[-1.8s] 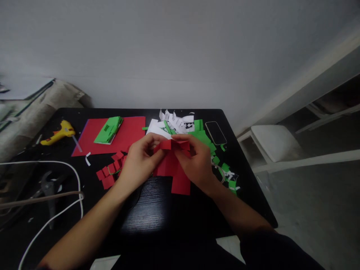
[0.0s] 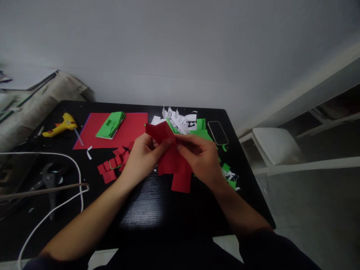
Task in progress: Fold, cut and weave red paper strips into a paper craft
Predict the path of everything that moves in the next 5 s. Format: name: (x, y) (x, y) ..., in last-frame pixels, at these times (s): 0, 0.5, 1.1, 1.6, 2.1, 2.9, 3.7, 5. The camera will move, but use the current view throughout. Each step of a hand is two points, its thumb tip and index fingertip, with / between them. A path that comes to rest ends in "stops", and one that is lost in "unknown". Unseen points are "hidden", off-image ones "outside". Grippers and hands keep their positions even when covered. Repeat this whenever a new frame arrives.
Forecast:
folded red paper piece: (165, 148) (165, 149) (169, 151) (172, 152) (179, 152) (171, 151) stops
left hand: (177, 139)/(172, 142) (175, 139)/(169, 140) (172, 142)/(167, 139) (172, 144)/(171, 138) (170, 150)/(174, 140) (173, 143)/(170, 138) stops

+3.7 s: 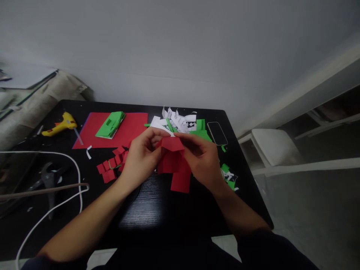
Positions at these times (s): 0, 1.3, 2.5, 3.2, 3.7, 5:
folded red paper piece: (170, 151) (170, 152) (192, 160) (190, 160) (174, 154) (174, 151)
left hand: (172, 145)/(170, 138) (171, 144)/(168, 138) (174, 152)/(171, 145) (173, 153)/(177, 141) (172, 142)/(169, 138) (170, 142)/(172, 138)
right hand: (178, 145)/(174, 135) (173, 149)/(175, 138) (180, 147)/(185, 139) (182, 152)/(184, 140) (179, 147)/(178, 135) (178, 145)/(181, 136)

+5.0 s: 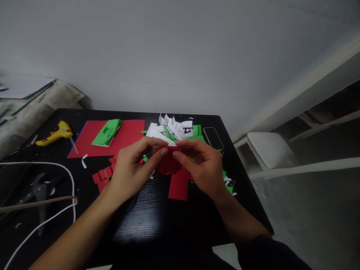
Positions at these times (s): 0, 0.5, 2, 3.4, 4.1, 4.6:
folded red paper piece: (169, 159) (171, 160) (171, 159) (170, 159) (171, 160) (170, 166)
left hand: (166, 150)/(167, 146) (166, 153)/(167, 147) (168, 149)/(167, 149) (166, 149)/(167, 147) (166, 150)/(167, 148) (168, 152)/(167, 155)
right hand: (173, 153)/(176, 144) (174, 152)/(174, 146) (177, 148)/(176, 148) (174, 150)/(175, 147) (176, 149)/(175, 150) (173, 153)/(172, 154)

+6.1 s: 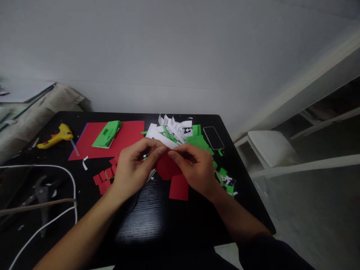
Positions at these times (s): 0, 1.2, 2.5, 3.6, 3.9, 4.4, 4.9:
folded red paper piece: (167, 164) (172, 149) (177, 147) (167, 149) (166, 151) (165, 152) (164, 154)
left hand: (164, 148)/(164, 150) (167, 151)/(163, 147) (164, 151)/(160, 159) (161, 147)/(158, 134) (160, 147)/(164, 143) (157, 151)/(164, 153) (164, 151)/(163, 148)
right hand: (169, 153)/(169, 155) (178, 143)/(180, 143) (187, 141)/(186, 141) (179, 144)/(182, 141) (176, 147)/(179, 147) (173, 150)/(180, 145) (171, 152)/(175, 145)

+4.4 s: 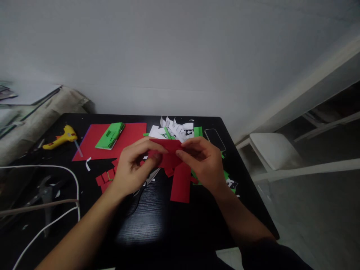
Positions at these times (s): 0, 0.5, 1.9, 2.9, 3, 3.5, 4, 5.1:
folded red paper piece: (168, 154) (166, 156) (169, 153) (168, 146) (168, 144) (169, 141) (170, 143) (169, 160)
left hand: (159, 153)/(166, 155) (166, 153)/(166, 150) (156, 144)/(151, 137) (159, 153)/(164, 143) (160, 154)/(165, 144) (162, 151)/(161, 155) (164, 150)/(156, 153) (168, 154)/(171, 150)
right hand: (175, 152)/(182, 147) (174, 154)/(178, 147) (179, 147)/(179, 149) (176, 160)/(177, 148) (176, 160)/(179, 147) (176, 158)/(185, 153) (180, 148)/(193, 150) (174, 154)/(173, 149)

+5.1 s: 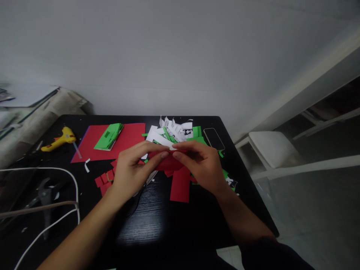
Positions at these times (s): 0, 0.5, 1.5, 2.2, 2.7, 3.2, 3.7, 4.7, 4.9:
folded red paper piece: (168, 160) (169, 161) (168, 157) (168, 155) (159, 150) (164, 146) stops
left hand: (166, 154)/(169, 150) (164, 154)/(163, 154) (157, 150)/(156, 148) (158, 147)/(157, 146) (153, 139)/(150, 140) (164, 155)/(159, 139) (165, 161)/(163, 145) (161, 158)/(162, 150) (160, 155)/(162, 151)
right hand: (172, 154)/(172, 149) (175, 152)/(176, 150) (176, 151)/(178, 148) (175, 148)/(176, 148) (172, 163)/(170, 145) (171, 159)/(173, 145) (174, 158)/(175, 140) (174, 160)/(174, 148) (175, 161)/(174, 147)

